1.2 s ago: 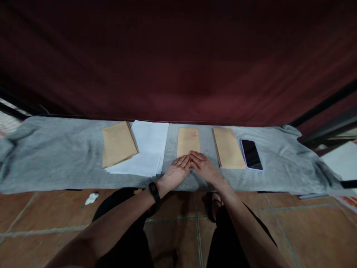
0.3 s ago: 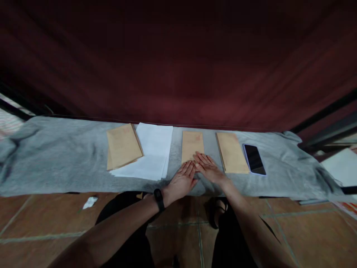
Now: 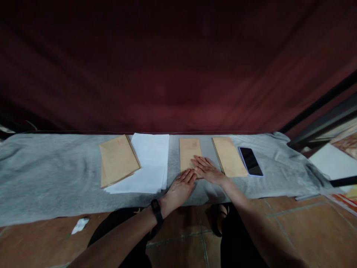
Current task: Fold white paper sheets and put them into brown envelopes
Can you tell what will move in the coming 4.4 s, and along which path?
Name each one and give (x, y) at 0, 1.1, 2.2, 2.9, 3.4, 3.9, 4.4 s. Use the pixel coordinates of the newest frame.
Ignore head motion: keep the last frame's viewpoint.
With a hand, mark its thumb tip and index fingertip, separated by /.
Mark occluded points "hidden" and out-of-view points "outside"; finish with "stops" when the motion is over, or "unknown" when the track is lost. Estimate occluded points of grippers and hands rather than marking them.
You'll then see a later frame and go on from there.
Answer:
left hand: (194, 186)/(197, 176) (189, 182)/(195, 177) (188, 183)/(194, 177) (188, 181)/(195, 176) (189, 180)/(194, 178) (189, 179)/(192, 179) (190, 177)/(193, 178)
right hand: (195, 170)/(192, 161) (188, 163)/(188, 153) (185, 155)/(184, 147) (193, 160)/(193, 152) (196, 180)/(195, 169) (200, 177)/(196, 173) (201, 177)/(198, 177)

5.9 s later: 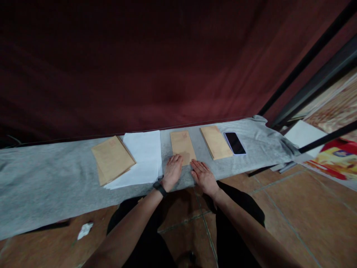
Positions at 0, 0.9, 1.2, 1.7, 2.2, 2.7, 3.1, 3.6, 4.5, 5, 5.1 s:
brown paper envelope: (183, 147) (182, 145) (190, 138) (185, 148) stops
left hand: (180, 163)/(183, 162) (179, 157)/(177, 149) (185, 151)/(181, 144) (181, 163)/(179, 149) (180, 152)/(183, 146) (191, 141)/(193, 134) (191, 150)/(193, 143) (195, 173)/(195, 161) (204, 179)/(198, 163) (200, 179)/(197, 164) (201, 178)/(197, 164)
right hand: (192, 173)/(189, 164) (188, 167)/(189, 160) (194, 154)/(196, 160) (195, 158)/(191, 163) (187, 170)/(186, 159) (189, 169)/(186, 158) (196, 161)/(190, 161) (199, 162)/(192, 161) (186, 149)/(186, 142) (184, 142)/(186, 136) (183, 147)/(184, 140)

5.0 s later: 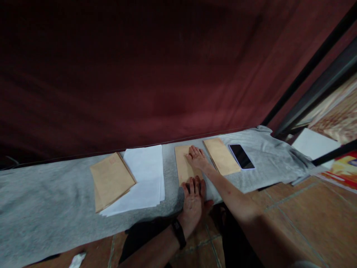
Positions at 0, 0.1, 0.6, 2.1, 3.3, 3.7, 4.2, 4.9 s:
left hand: (207, 199)/(203, 181) (208, 198)/(202, 181) (196, 186)/(198, 183) (200, 182)/(199, 170) (210, 203)/(205, 184) (210, 205)/(205, 184) (193, 184)/(193, 173) (197, 156)/(195, 149)
right hand: (188, 156)/(189, 149) (187, 162)/(188, 154) (199, 176)/(192, 173) (203, 171)/(200, 175) (194, 174)/(189, 167) (195, 173)/(191, 164) (197, 174)/(194, 163) (201, 182)/(196, 162)

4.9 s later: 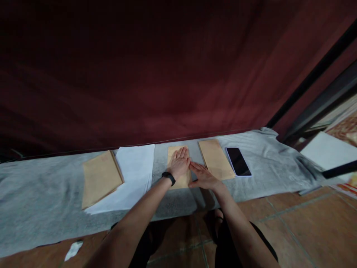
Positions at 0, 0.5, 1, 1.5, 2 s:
left hand: (189, 158)/(189, 150) (188, 161)/(190, 152) (189, 171)/(190, 162) (195, 193)/(194, 178) (202, 207)/(196, 185)
right hand: (190, 187)/(188, 165) (190, 187)/(188, 165) (192, 179)/(186, 166) (191, 169)/(186, 164) (187, 169)/(185, 161)

